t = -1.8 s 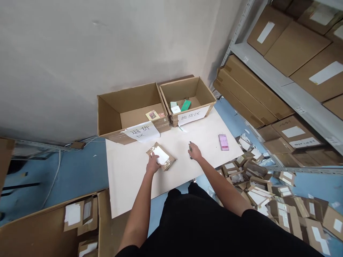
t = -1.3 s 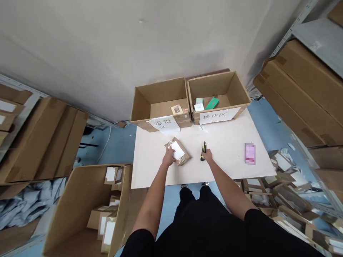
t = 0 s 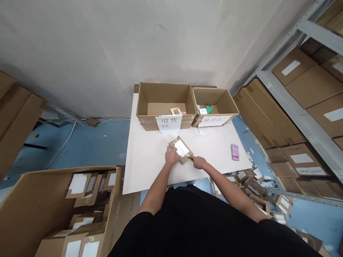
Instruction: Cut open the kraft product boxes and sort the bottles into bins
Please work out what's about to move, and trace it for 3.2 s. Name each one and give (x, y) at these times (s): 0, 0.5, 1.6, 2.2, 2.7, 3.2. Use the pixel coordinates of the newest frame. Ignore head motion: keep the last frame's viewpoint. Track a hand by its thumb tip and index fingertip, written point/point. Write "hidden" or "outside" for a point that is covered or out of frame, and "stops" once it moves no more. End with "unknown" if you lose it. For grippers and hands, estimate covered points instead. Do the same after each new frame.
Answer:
black and yellow utility knife: (192, 159) (205, 156) (199, 152) (201, 152) (204, 155) (197, 145)
left hand: (181, 158)/(178, 151) (189, 154)/(181, 148) (188, 154)/(185, 147) (187, 154)/(185, 147) (187, 154)/(185, 147) (180, 154)/(176, 151)
right hand: (194, 165)/(190, 158) (204, 158)/(204, 153) (198, 155)/(198, 153) (200, 152)/(200, 154) (202, 155)/(202, 157) (190, 144)/(195, 145)

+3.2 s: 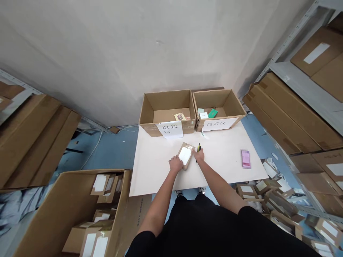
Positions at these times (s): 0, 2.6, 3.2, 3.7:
small kraft shipping box: (185, 156) (183, 159) (185, 159) (176, 154)
black and yellow utility knife: (199, 151) (198, 158) (201, 169) (190, 162)
left hand: (181, 160)/(178, 156) (187, 163)/(186, 155) (188, 168)/(186, 156) (173, 157)/(168, 152)
right hand: (193, 150)/(198, 150) (197, 164)/(197, 160) (200, 161)/(200, 164) (188, 154)/(188, 158)

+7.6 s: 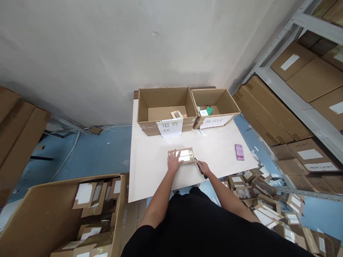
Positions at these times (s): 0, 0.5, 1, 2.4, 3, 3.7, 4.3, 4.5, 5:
black and yellow utility knife: (201, 168) (191, 153) (192, 166) (206, 166) (214, 152) stops
left hand: (183, 160)/(180, 152) (178, 163)/(175, 156) (176, 164)/(181, 154) (179, 155)/(176, 148) (179, 154)/(171, 152) (178, 154)/(176, 157) (174, 158)/(171, 150) (179, 160)/(181, 159) (184, 176)/(182, 162)
right hand: (197, 160)/(199, 167) (184, 154)/(189, 154) (185, 163)/(190, 163) (203, 162)/(204, 163) (190, 163)/(185, 153) (182, 159)/(189, 149) (194, 155)/(196, 149) (191, 157)/(188, 150) (189, 154)/(188, 143)

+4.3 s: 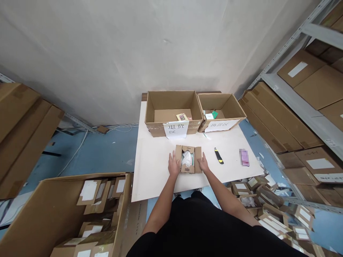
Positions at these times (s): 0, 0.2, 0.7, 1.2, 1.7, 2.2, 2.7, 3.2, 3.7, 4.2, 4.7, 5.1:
small kraft shipping box: (188, 159) (188, 159) (187, 161) (187, 161) (189, 160) (188, 158) (188, 158) (187, 158) (188, 157) (182, 155) (167, 157) (166, 155)
green and white product box: hidden hidden hidden hidden (189, 160) (190, 157) (191, 156) (189, 157) (189, 155) (190, 148) (193, 154) (195, 154)
white plastic packing wrap: (187, 158) (188, 158) (188, 159) (187, 160) (188, 160) (185, 158) (184, 160) (184, 160) (184, 158) (182, 157) (169, 157) (167, 153)
left hand: (178, 159)/(175, 152) (183, 162)/(185, 161) (187, 178)/(186, 164) (187, 176)/(185, 169) (187, 176)/(186, 169) (188, 175)/(185, 172) (185, 171)/(185, 171) (186, 169)/(185, 167) (185, 168)/(186, 163) (177, 165)/(180, 161) (162, 171)/(167, 165) (177, 160)/(179, 152)
right hand: (198, 158)/(200, 151) (195, 159)/(192, 152) (193, 157)/(192, 145) (189, 162)/(187, 158) (191, 171)/(189, 157) (193, 167)/(190, 154) (195, 153)/(192, 146) (191, 160)/(188, 154) (189, 163)/(187, 157) (194, 149)/(191, 143) (194, 154)/(191, 149) (199, 159)/(200, 147)

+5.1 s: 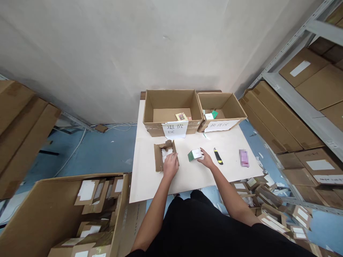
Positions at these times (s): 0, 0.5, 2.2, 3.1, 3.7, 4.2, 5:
pale green bottle: hidden hidden (213, 135) (219, 133) (221, 133) (231, 133) (225, 134)
left hand: (176, 161)/(178, 152) (193, 147)/(192, 145) (199, 159)/(191, 143) (229, 132)/(208, 115) (230, 132)/(212, 119) (242, 130)/(227, 117) (235, 129)/(216, 111)
right hand: (198, 160)/(200, 148) (198, 157)/(197, 152) (213, 133)/(215, 125) (218, 145)/(215, 125) (225, 146)/(222, 123) (234, 148)/(232, 124) (225, 147)/(230, 123)

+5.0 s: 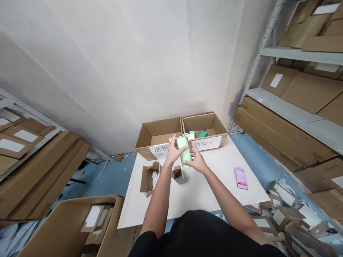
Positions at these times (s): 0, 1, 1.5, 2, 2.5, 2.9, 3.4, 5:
green and white product box: (179, 176) (180, 175) (180, 176) (179, 175) (180, 176) (179, 175) (179, 175) (196, 131)
pale green bottle: (184, 151) (173, 167) (177, 171) (179, 175) hidden hidden hidden hidden
left hand: (187, 146)/(175, 132) (172, 163)/(168, 156) (179, 173)/(177, 164) (174, 172)/(175, 172) (175, 175)/(178, 170) (177, 179)/(178, 175) (176, 178)/(178, 172) (191, 123)/(190, 122)
right hand: (184, 163)/(192, 141) (181, 174)/(182, 167) (183, 172)/(185, 174) (182, 174)/(183, 175) (182, 182)/(181, 176) (181, 180)/(182, 176) (181, 177)/(181, 175) (201, 125)/(202, 123)

